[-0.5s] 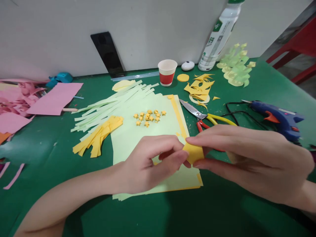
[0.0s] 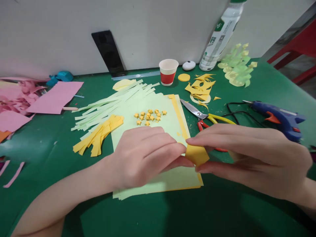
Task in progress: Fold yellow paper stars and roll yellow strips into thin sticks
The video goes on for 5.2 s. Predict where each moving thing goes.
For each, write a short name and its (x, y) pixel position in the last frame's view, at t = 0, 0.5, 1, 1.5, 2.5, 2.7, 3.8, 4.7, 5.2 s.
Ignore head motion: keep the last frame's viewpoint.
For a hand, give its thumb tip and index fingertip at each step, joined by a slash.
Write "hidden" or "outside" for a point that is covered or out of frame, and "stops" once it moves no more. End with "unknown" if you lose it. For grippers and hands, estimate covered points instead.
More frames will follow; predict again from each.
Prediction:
yellow paper star: (197, 155) (196, 155) (197, 159) (195, 162) (200, 167) (196, 167) (200, 168) (203, 162) (196, 164)
left hand: (198, 160)/(179, 160) (180, 151)/(175, 167) (180, 160)/(177, 169) (176, 155)/(178, 169) (185, 162)/(178, 176) (185, 165)/(178, 179) (184, 166)/(180, 175) (198, 176)/(185, 166) (191, 162)/(178, 173)

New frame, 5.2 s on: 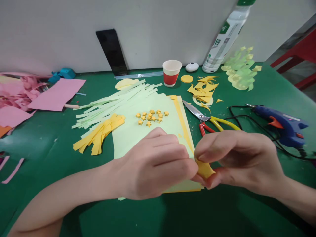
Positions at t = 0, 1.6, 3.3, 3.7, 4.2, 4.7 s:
yellow paper star: hidden hidden (206, 163) (206, 173) hidden (200, 160)
left hand: (199, 167)/(184, 177) (189, 161)/(182, 167) (189, 156)/(185, 163) (191, 168)/(185, 178) (210, 166)/(199, 175) (197, 162)/(181, 163)
right hand: (203, 191)/(208, 171) (202, 172)/(199, 159) unknown

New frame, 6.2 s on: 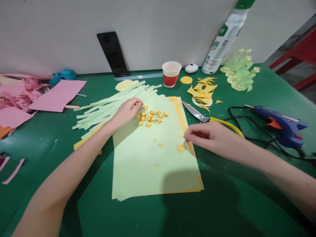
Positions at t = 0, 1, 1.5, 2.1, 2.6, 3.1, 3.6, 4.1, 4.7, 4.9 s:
yellow paper star: (181, 148) (182, 150) (194, 145) (192, 152) (195, 154) (191, 157) (195, 153) (203, 151) (203, 157) (200, 154)
left hand: (140, 103)/(144, 107) (158, 114)/(163, 117) (187, 151)/(186, 163) (188, 151)/(180, 173) (192, 160)/(175, 176) (191, 151)/(177, 168) (191, 153)/(183, 175) (198, 162)/(186, 158) (197, 163)/(177, 157) (192, 158)/(177, 158)
right hand: (184, 138)/(188, 147) (181, 150)/(185, 151) (192, 148)/(195, 143) (196, 158)/(190, 150) (198, 163)/(199, 166) (195, 158)/(198, 171) (197, 161)/(191, 149) (203, 159)/(201, 147) (199, 166)/(193, 151) (196, 163)/(188, 151)

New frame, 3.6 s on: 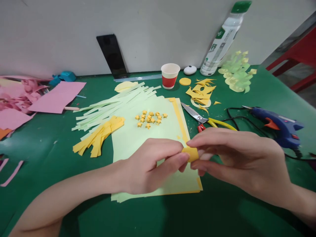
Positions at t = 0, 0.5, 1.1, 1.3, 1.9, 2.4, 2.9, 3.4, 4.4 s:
yellow paper star: (191, 154) (198, 153) (198, 158) (196, 156) (195, 160) (196, 163) (190, 157) (191, 159) (197, 162)
left hand: (188, 154)/(180, 176) (194, 163)/(184, 159) (193, 164)/(175, 158) (189, 159)/(175, 159) (179, 153)/(172, 166) (180, 157)/(173, 171) (181, 155)/(173, 165) (178, 153)/(174, 166) (184, 161)/(181, 168)
right hand: (193, 162)/(187, 151) (199, 160)/(196, 149) (196, 167)/(189, 153) (193, 164)/(184, 153) (194, 166)/(178, 154) (193, 170)/(180, 162) (197, 163)/(179, 150) (201, 165)/(179, 150) (195, 177)/(193, 160)

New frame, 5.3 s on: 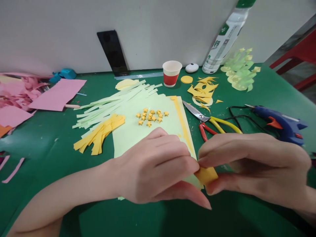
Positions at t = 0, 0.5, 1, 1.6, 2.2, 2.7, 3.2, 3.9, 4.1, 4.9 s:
yellow paper star: (206, 174) (205, 171) (199, 168) (201, 162) (200, 167) (200, 168) (201, 163) (200, 164) (203, 167) (203, 169)
left hand: (209, 192)/(189, 177) (205, 177)/(184, 176) (195, 170)/(182, 175) (195, 170)/(184, 167) (188, 162)/(178, 174) (195, 170)/(179, 171) (191, 165)/(178, 168) (184, 162)/(178, 175) (181, 163)/(183, 170) (201, 172)/(181, 169)
right hand: (204, 192)/(205, 175) (203, 190)/(199, 166) (201, 192)/(197, 166) (202, 175)/(197, 154) (200, 177)/(196, 171) (211, 178)/(197, 156) (203, 181)/(204, 161) (212, 178)/(201, 160) (207, 182)/(199, 149) (204, 179)/(209, 170)

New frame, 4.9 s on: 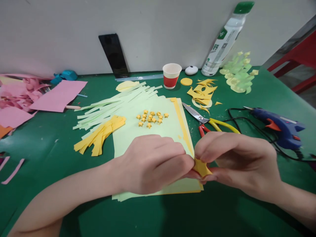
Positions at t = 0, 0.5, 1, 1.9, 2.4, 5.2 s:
yellow paper star: (202, 169) (200, 184) (200, 173) (200, 163) (198, 168) (171, 111)
left hand: (199, 172)/(181, 170) (192, 179)/(177, 184) (193, 168)/(180, 178) (198, 168)/(181, 167) (187, 162)/(174, 175) (108, 126)/(105, 124)
right hand: (203, 179)/(207, 169) (208, 202)/(198, 182) (203, 167)/(199, 169) (206, 161)/(199, 156) (200, 161)/(199, 160) (179, 168)/(174, 157)

